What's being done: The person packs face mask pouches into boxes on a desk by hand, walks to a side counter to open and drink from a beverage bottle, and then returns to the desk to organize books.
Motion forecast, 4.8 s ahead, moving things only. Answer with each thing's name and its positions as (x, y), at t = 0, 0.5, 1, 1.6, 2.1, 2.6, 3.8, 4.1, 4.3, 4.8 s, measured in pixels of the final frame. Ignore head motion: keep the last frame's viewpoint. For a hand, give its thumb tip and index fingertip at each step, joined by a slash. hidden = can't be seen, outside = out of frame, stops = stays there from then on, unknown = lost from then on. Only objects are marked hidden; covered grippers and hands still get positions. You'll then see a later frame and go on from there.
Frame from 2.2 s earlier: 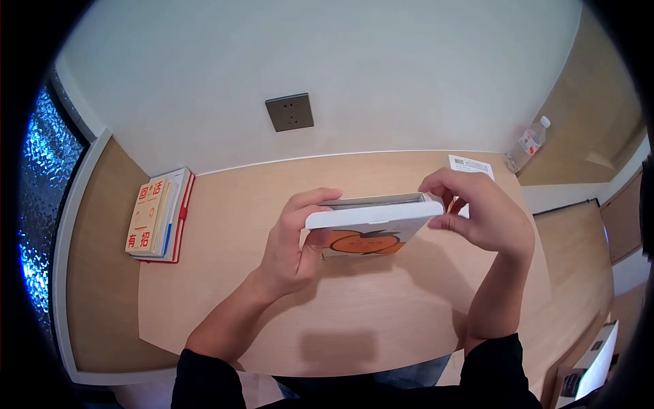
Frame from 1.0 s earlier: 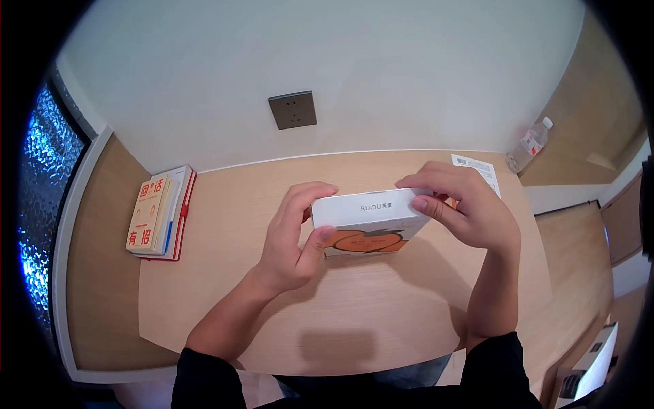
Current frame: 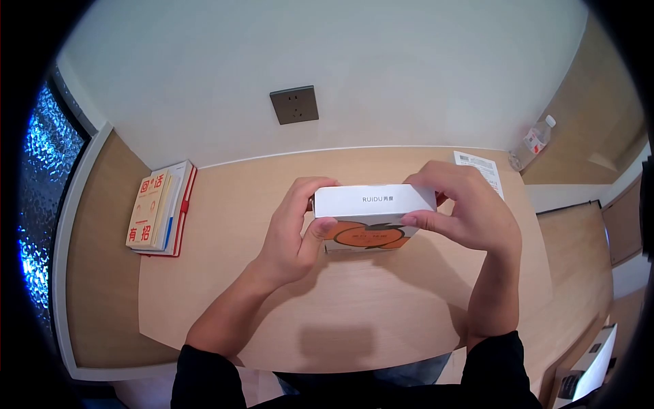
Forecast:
white face mask box with orange fruit picture: (370, 218) (368, 217) (365, 194) (384, 189) (384, 189) (384, 189) hidden hidden hidden hidden
left hand: (332, 215)/(331, 184) (334, 213)/(338, 178) (351, 227)/(326, 186) (333, 255)/(337, 231) (247, 339)/(235, 314) (411, 294)/(410, 257) (594, 310)/(590, 308) (611, 289)/(608, 288) (625, 290)/(622, 291) unknown
right hand: (406, 219)/(411, 193) (404, 212)/(405, 180) (414, 194)/(434, 134) (407, 295)/(424, 268) (510, 304)/(522, 275) (512, 306)/(521, 275) (567, 385)/(562, 388) (588, 356)/(584, 359) (601, 344)/(598, 343) (633, 290)/(631, 291)

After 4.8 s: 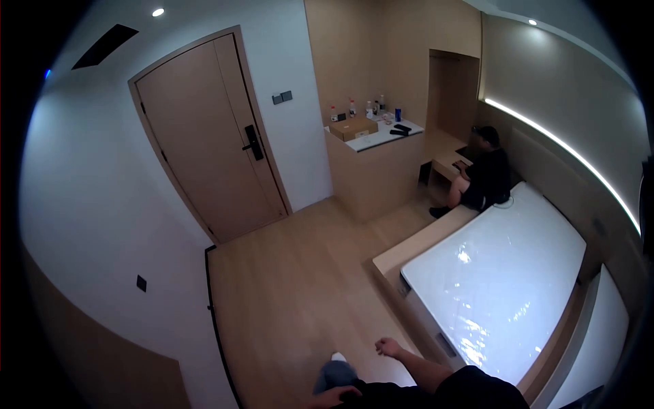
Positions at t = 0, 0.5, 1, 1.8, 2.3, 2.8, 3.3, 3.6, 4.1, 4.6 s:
tea bottle with red and white label: (333, 116) (333, 116) (333, 116) (337, 108) (338, 100) (335, 94) (333, 69) (334, 60) (333, 54) (332, 53)
red bottle cap: (332, 107) (332, 107) (332, 107) (339, 106) (340, 89) (337, 79) hidden hidden hidden hidden
left hand: (353, 404)/(359, 398) (324, 254)/(335, 254) (337, 170)/(343, 172) (340, 109)/(339, 108) (337, 101)/(340, 98) (331, 94)/(338, 93) (334, 70)/(334, 65) (337, 63)/(333, 58) (338, 57)/(331, 53) (336, 56)/(329, 52)
right hand: (373, 344)/(374, 347) (396, 306)/(394, 311) (355, 164)/(355, 169) (355, 109)/(357, 111) (340, 92)/(343, 92) (335, 82)/(336, 82) (348, 90)/(349, 91) (350, 95)/(352, 96) stops

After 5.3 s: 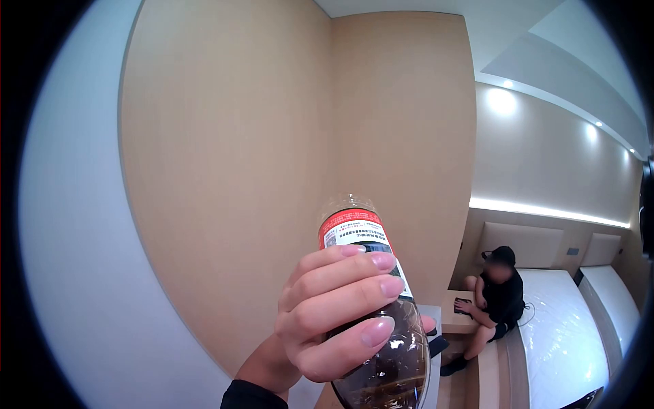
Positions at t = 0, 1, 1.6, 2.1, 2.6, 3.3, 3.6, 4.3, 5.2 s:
tea bottle with red and white label: (369, 302) (381, 307) (379, 300) (374, 291) (371, 302) (379, 304) (411, 317) (383, 384) (378, 386)
red bottle cap: hidden hidden hidden hidden hidden hidden hidden (414, 360) (400, 364)
left hand: (432, 320)/(390, 328) (437, 320)/(401, 330) (434, 316)/(397, 321) (433, 310)/(392, 315) (433, 317)/(386, 327) (433, 317)/(394, 316) (442, 336)/(425, 309) (393, 398)/(390, 375) (386, 401)/(383, 378)
right hand: (372, 395)/(366, 391) (368, 397)/(362, 395) (365, 398)/(359, 397) (404, 358)/(396, 353) (448, 303)/(440, 294) (407, 352)/(404, 342) (366, 395)/(366, 386) (405, 376)/(407, 361) (400, 380)/(394, 366)

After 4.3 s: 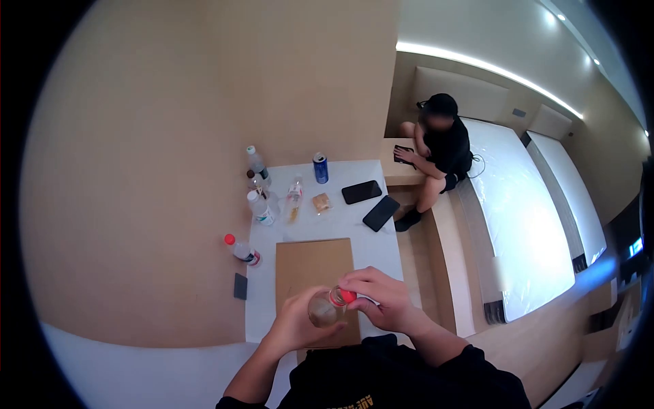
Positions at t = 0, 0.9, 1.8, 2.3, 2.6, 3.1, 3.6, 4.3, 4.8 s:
tea bottle with red and white label: (326, 309) (322, 307) (314, 313) (295, 330) (267, 326) (240, 322) (246, 319) stops
red bottle cap: (348, 296) (333, 294) (328, 306) (311, 327) (286, 321) (227, 318) stops
left hand: (343, 325)/(330, 292) (338, 325)/(326, 293) (324, 331)/(318, 303) (303, 347)/(301, 324) (287, 323)/(269, 309) (251, 315)/(233, 318) (263, 340)/(249, 344) (356, 396)/(351, 405) outside
right hand: (347, 303)/(343, 285) (345, 301)/(329, 290) (325, 311)/(334, 301) (307, 324)/(322, 318) (295, 316)/(310, 317) (347, 315)/(362, 320) (365, 344)/(381, 342) (400, 384)/(401, 377) outside

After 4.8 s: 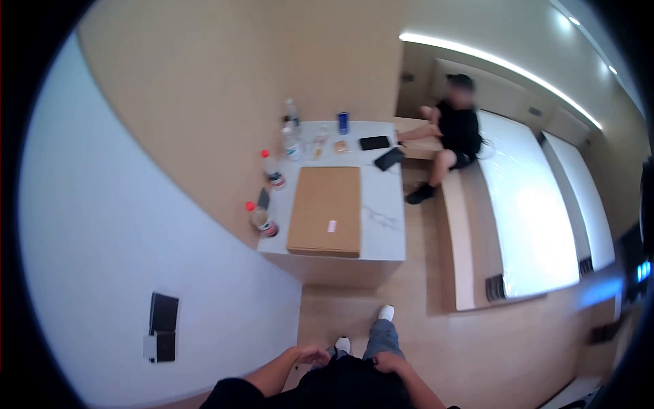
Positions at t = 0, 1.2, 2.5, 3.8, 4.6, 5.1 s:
left hand: (328, 356)/(330, 360) (473, 363)/(470, 361) (581, 312)/(579, 311) (618, 277)/(616, 278) (626, 305)/(626, 305) unknown
right hand: (374, 367)/(377, 364) (488, 389)/(487, 389) (579, 335)/(578, 337) (627, 292)/(625, 294) (609, 331)/(609, 330) unknown

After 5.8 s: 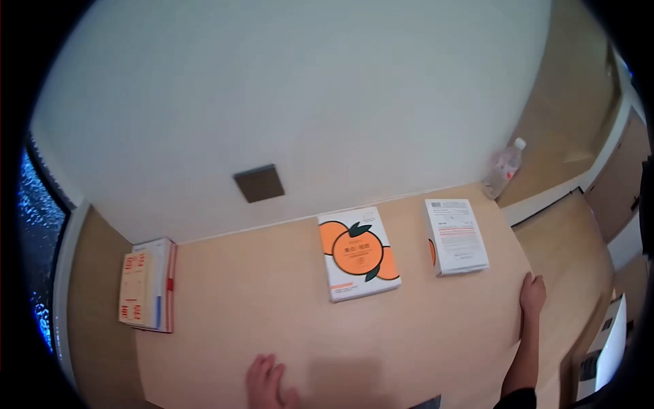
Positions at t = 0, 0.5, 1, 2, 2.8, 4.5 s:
white face mask box with orange fruit picture: (358, 253) (358, 253) (358, 253) (365, 248) (406, 233) (413, 230)
white face mask box with printed text: (456, 236) (456, 236) (456, 236) (462, 238) (453, 218) (466, 220)
left hand: (293, 390)/(281, 361) (273, 395)/(260, 378) (257, 401)/(245, 389) (361, 296)/(340, 257) (393, 281)/(375, 252) unknown
right hand: (530, 274)/(533, 283) (500, 381)/(535, 298) unknown

